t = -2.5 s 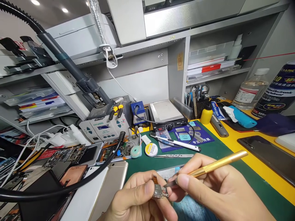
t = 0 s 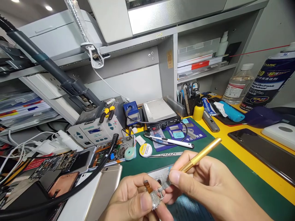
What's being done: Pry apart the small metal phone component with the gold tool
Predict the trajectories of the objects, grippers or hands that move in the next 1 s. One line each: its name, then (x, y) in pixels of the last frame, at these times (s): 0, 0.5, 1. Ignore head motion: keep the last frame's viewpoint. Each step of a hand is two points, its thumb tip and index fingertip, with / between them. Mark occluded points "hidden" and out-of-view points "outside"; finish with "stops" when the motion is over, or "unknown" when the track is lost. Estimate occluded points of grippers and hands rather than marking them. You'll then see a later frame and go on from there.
gold-handled precision knife: (191, 164) (186, 163) (185, 162)
right hand: (170, 167)/(164, 171) (169, 167)/(168, 188) (164, 161)/(168, 181)

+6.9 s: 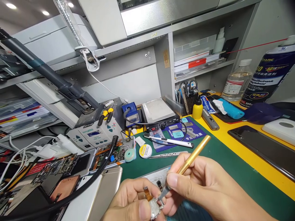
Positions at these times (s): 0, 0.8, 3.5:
right hand: (162, 172)/(169, 192) (163, 172)/(168, 190) (166, 173)/(170, 171)

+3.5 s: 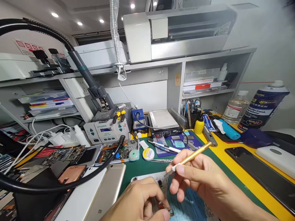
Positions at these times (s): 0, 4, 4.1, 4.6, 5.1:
gold-handled precision knife: (189, 158) (192, 142) (195, 144) (204, 148) (196, 146)
right hand: (173, 164)/(175, 166) (175, 144)/(178, 146) (176, 146)/(178, 149) (181, 152)/(177, 155) (173, 151)/(168, 148)

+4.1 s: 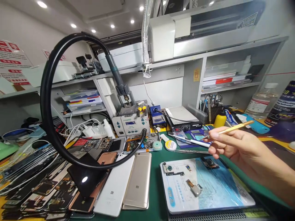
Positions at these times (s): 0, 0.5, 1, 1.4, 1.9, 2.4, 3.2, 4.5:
gold-handled precision knife: (229, 130) (239, 133) (227, 134) (228, 132) (232, 135) (247, 165) (242, 160) (244, 179)
small metal phone component with flex cable: (196, 190) (196, 190) (196, 190) (196, 192) (189, 169) (195, 164) (196, 165) (193, 169)
right hand: (209, 132)/(210, 136) (215, 136)/(210, 140) (205, 137)/(197, 136) (206, 137)/(198, 137) (208, 135)/(203, 138) (206, 159)/(200, 149) (204, 156)/(200, 151) (202, 170)/(195, 169)

